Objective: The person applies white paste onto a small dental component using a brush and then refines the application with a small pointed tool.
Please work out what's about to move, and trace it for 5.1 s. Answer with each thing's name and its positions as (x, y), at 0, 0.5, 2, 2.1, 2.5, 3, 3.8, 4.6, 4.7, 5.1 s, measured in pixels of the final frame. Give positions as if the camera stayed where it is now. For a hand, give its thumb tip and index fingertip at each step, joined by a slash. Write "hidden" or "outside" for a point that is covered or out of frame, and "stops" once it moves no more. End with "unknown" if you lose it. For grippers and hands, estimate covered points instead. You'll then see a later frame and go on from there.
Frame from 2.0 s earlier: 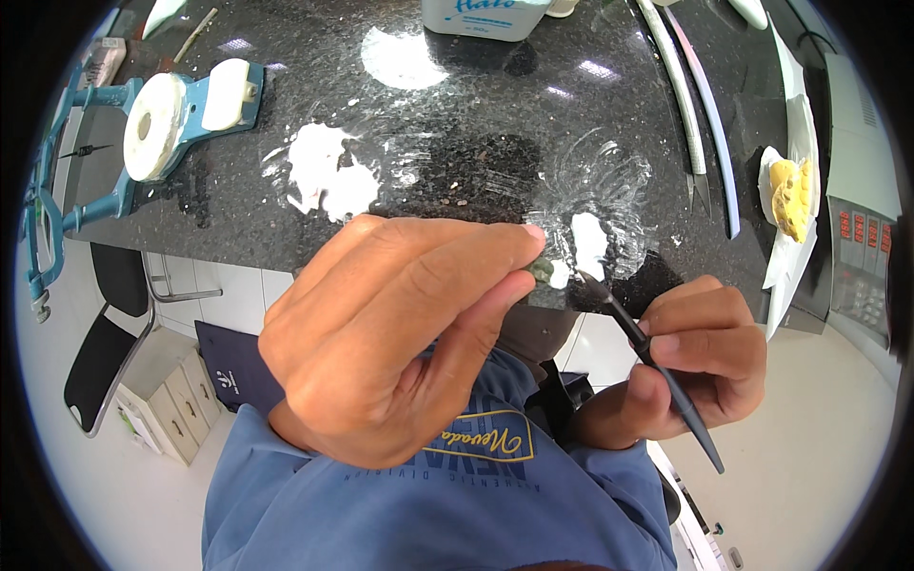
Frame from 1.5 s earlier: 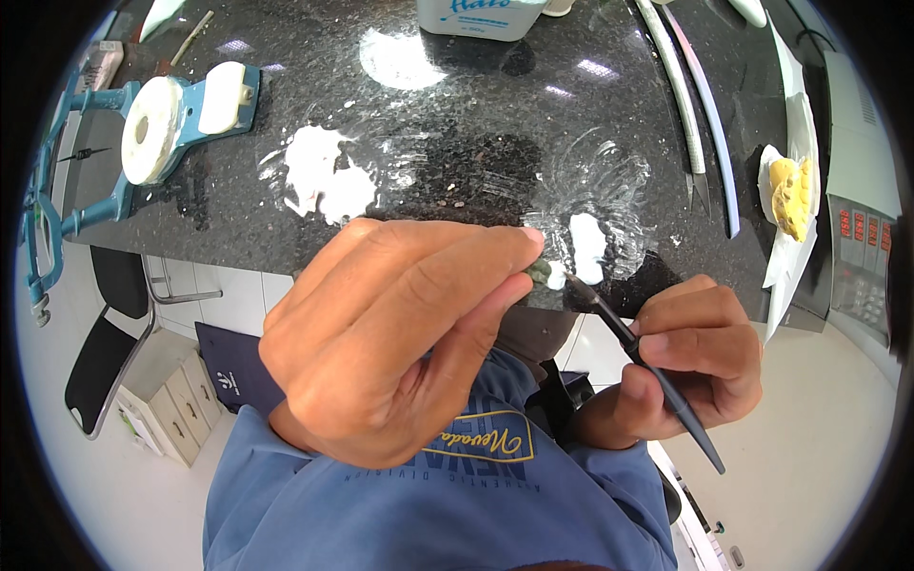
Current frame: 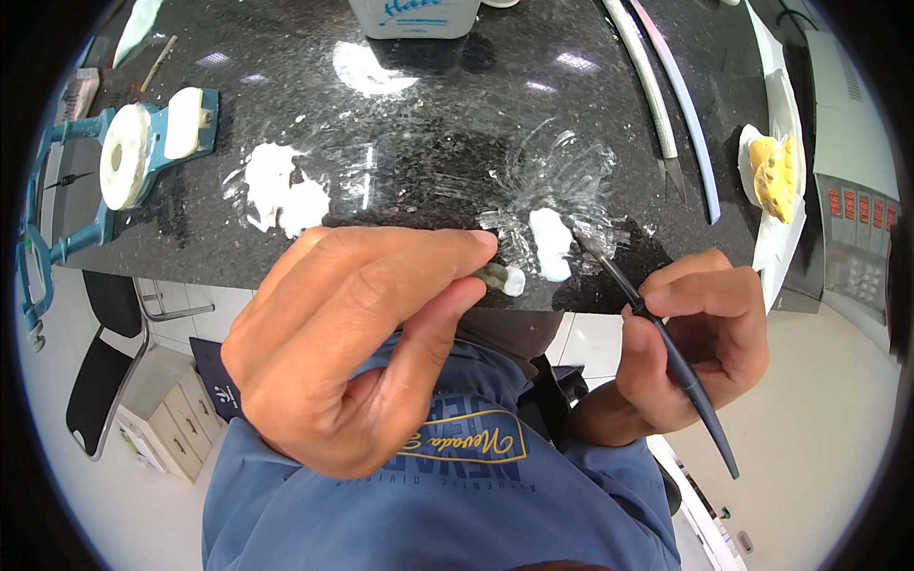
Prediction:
dark thin paintbrush: (664, 340) (661, 342) (620, 365) (620, 365) (624, 363) (622, 363) (627, 363) (790, 237) (787, 219) (851, 330)
small metal dental crown piece with white coating: (503, 278) (501, 281) (510, 279) (509, 279) (510, 279) (510, 280) (517, 279) (580, 274) (610, 261) (662, 371)
folded white tissue: (775, 246) (775, 246) (775, 246) (775, 246) (775, 246) (775, 246) (775, 246) (766, 207) (761, 200) (842, 190)
left hand: (444, 273)/(461, 239) (443, 273)/(459, 237) (447, 275)/(474, 236) (450, 273)/(474, 236) (456, 277)/(470, 239) (446, 276)/(467, 241) (457, 273)/(475, 238) (535, 261)/(568, 256) (549, 258)/(589, 252) (599, 343)/(652, 337)
right hand: (612, 309)/(656, 295) (612, 313)/(647, 303) (569, 359)/(622, 345) (568, 358)/(621, 343) (571, 358)/(625, 344) (567, 355)/(621, 341) (578, 363)/(631, 346) (784, 199)/(805, 176) (771, 192)/(794, 156) (875, 244)/(873, 227)

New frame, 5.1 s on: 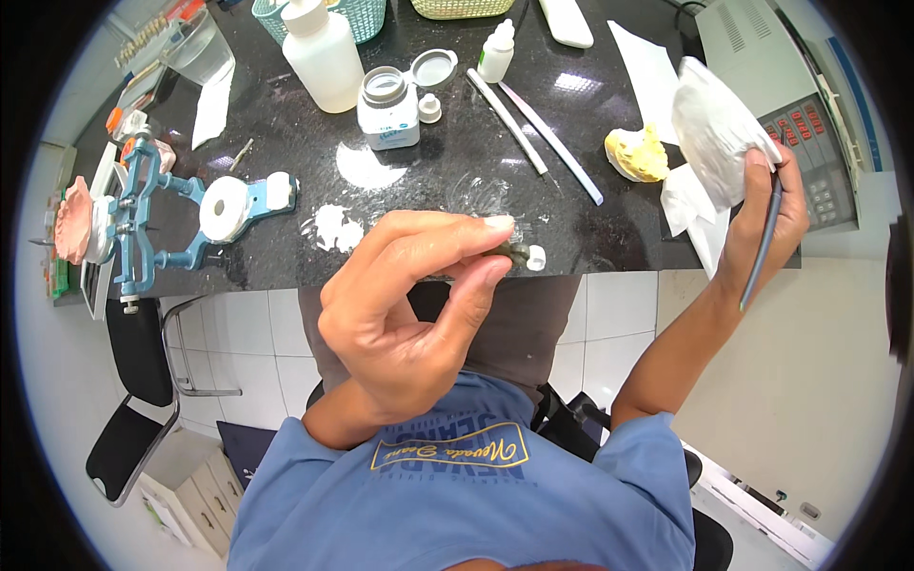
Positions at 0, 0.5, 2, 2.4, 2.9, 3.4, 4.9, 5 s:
dark thin paintbrush: (770, 226) (672, 291) (645, 311) (666, 265) (669, 317) (657, 286) (580, 368) (578, 365)
small metal dental crown piece with white coating: (524, 256) (523, 286) (523, 288) (520, 295) (513, 300) (493, 277) hidden hidden
folded white tissue: (718, 131) (552, 231) (532, 244) (588, 203) (589, 217) (556, 224) (501, 259) (499, 260)
left hand: (494, 258)/(488, 225) (492, 285)/(497, 238) (498, 287)/(498, 248) (482, 289)/(492, 270) (473, 295)/(483, 281) (463, 282)/(465, 265) (468, 300)/(457, 285) (467, 298)/(457, 284)
right hand: (750, 146)/(748, 137) (603, 245)/(587, 224) (583, 290)/(558, 256) (645, 183)/(621, 195) (621, 253)/(623, 227) (638, 223)/(594, 197) (496, 323)/(501, 281) (495, 321)/(500, 279)

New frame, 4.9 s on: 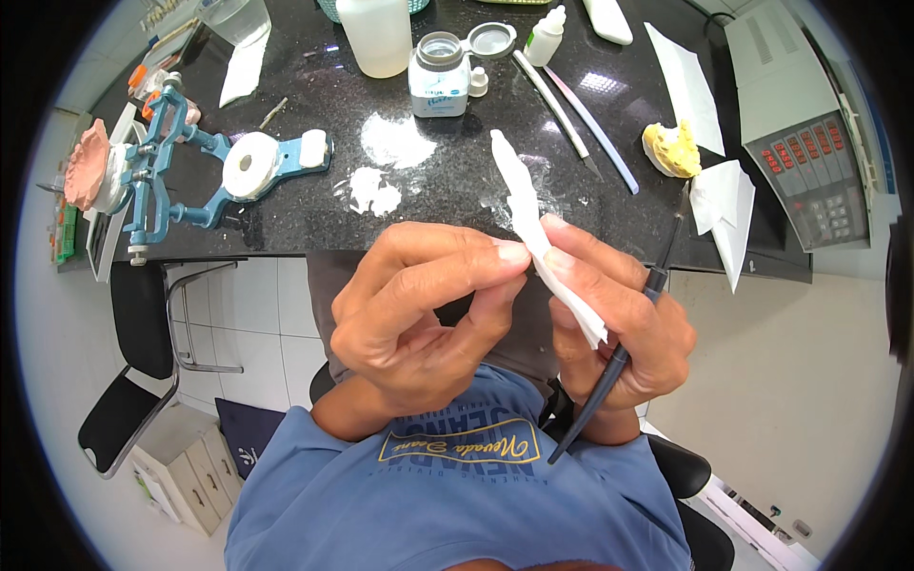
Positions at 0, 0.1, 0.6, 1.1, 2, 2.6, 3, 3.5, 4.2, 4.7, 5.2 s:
dark thin paintbrush: (626, 347) (622, 345) (723, 284) (788, 184) hidden hidden (261, 56) (441, 49) (504, 258) (510, 256) (485, 264)
small metal dental crown piece with white coating: hidden hidden (492, 258) (468, 259) (324, 251) (299, 230) (292, 227) (316, 231) (381, 241) (381, 240) (384, 233)
folded white tissue: (537, 240) (534, 242) (654, 169) (640, 84) stops
left hand: (513, 272)/(514, 249) (512, 269)/(513, 248) (471, 263)/(462, 243) (449, 267)/(428, 252) (301, 259)/(284, 252) (285, 244)/(274, 228) (286, 237)/(268, 219) (299, 241)/(287, 227) (347, 245)/(349, 231) (352, 245)/(352, 228) (353, 242)/(355, 224)
right hand: (540, 298)/(555, 251) (538, 297)/(553, 249) (720, 184)/(701, 162) (789, 110)/(776, 84) unknown

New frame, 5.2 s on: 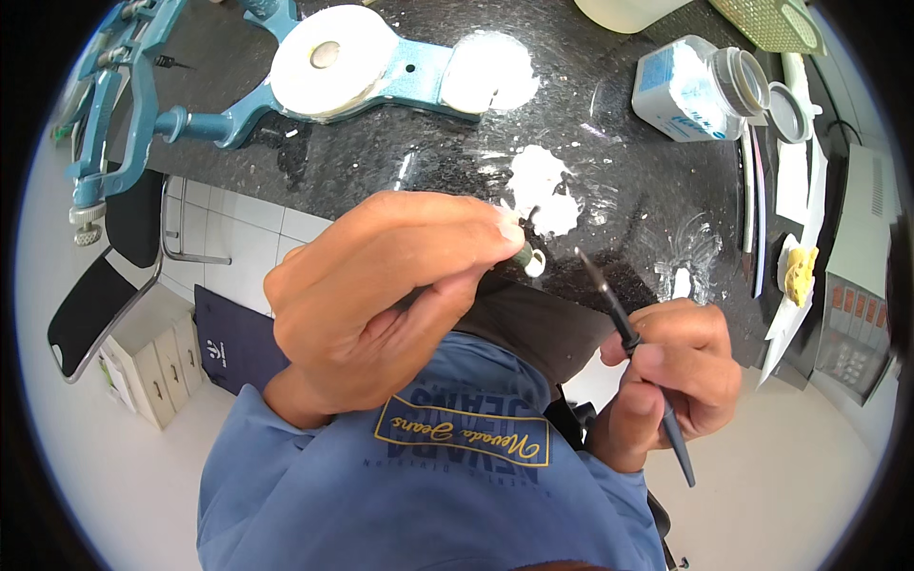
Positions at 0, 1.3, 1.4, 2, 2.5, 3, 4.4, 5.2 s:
dark thin paintbrush: (643, 360) (621, 368) (619, 368) (628, 369) (625, 369) (617, 367) (614, 374) (622, 372)
right hand: (587, 366)/(637, 350) (572, 360)/(626, 350) (570, 361)/(622, 349) (584, 365)/(640, 347) (575, 369)/(631, 353) (575, 366)/(627, 351) (561, 373)/(626, 360) (575, 374)/(628, 361)

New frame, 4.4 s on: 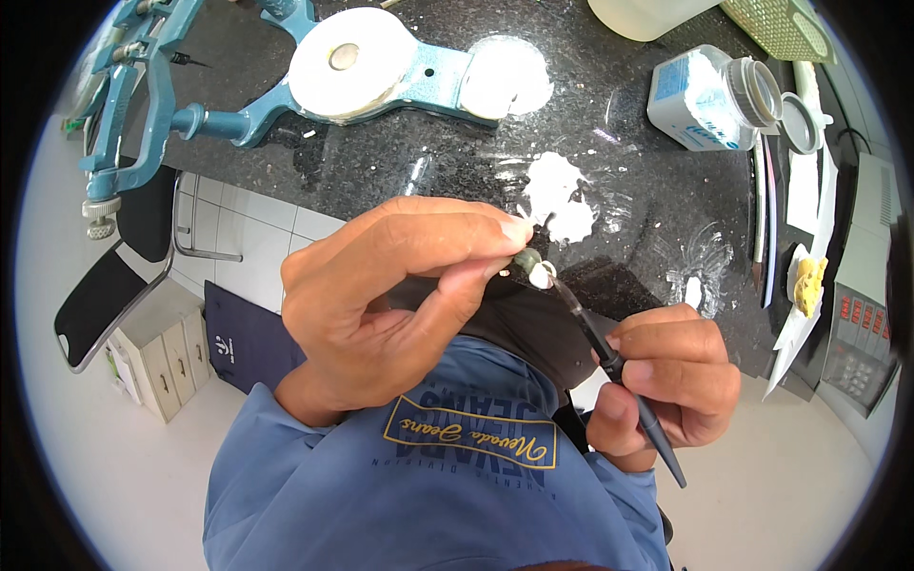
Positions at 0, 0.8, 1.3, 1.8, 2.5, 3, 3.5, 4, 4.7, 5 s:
dark thin paintbrush: (623, 378) (630, 376) (635, 378) (652, 377) (643, 379) (640, 380) (665, 372) (529, 425) (641, 387) (641, 382)
small metal dental crown piece with white coating: (534, 267) (545, 274) (548, 276) (552, 277) (551, 280) (551, 281) (547, 280) (550, 248) (550, 275) (553, 279)
left hand: (473, 244)/(498, 229) (485, 257)/(507, 249) (474, 259)/(513, 256) (480, 257)/(522, 255) (484, 260)/(510, 260) (488, 258)/(515, 260) (488, 258)/(512, 254) (498, 253)/(507, 225) (489, 256)/(504, 255) (485, 257)/(506, 258)
right hand: (571, 376)/(635, 365) (584, 378)/(637, 365) (597, 378)/(650, 365) (605, 385)/(656, 371) (607, 383)/(659, 364) (601, 380)/(654, 364) (635, 392)/(685, 360) (505, 428)/(510, 422) (573, 362)/(634, 347) (575, 354)/(628, 343)

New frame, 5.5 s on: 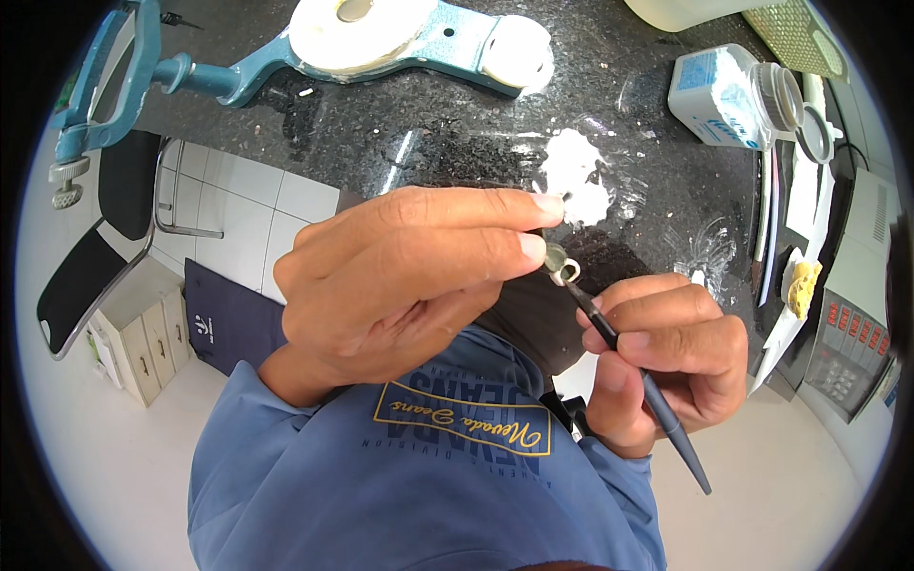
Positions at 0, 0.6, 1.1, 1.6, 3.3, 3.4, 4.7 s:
dark thin paintbrush: (643, 375) (654, 370) (648, 371) hidden (768, 474) (769, 474) (834, 223)
small metal dental crown piece with white coating: (560, 264) (561, 265) (561, 267) hidden (482, 257) (490, 256) (758, 402)
folded white tissue: (803, 196) (803, 196) (803, 196) (803, 196) (803, 196) (803, 196) (845, 186)
right hand: (575, 346)/(632, 332) (591, 341)/(651, 330) (578, 342)/(639, 332) unknown

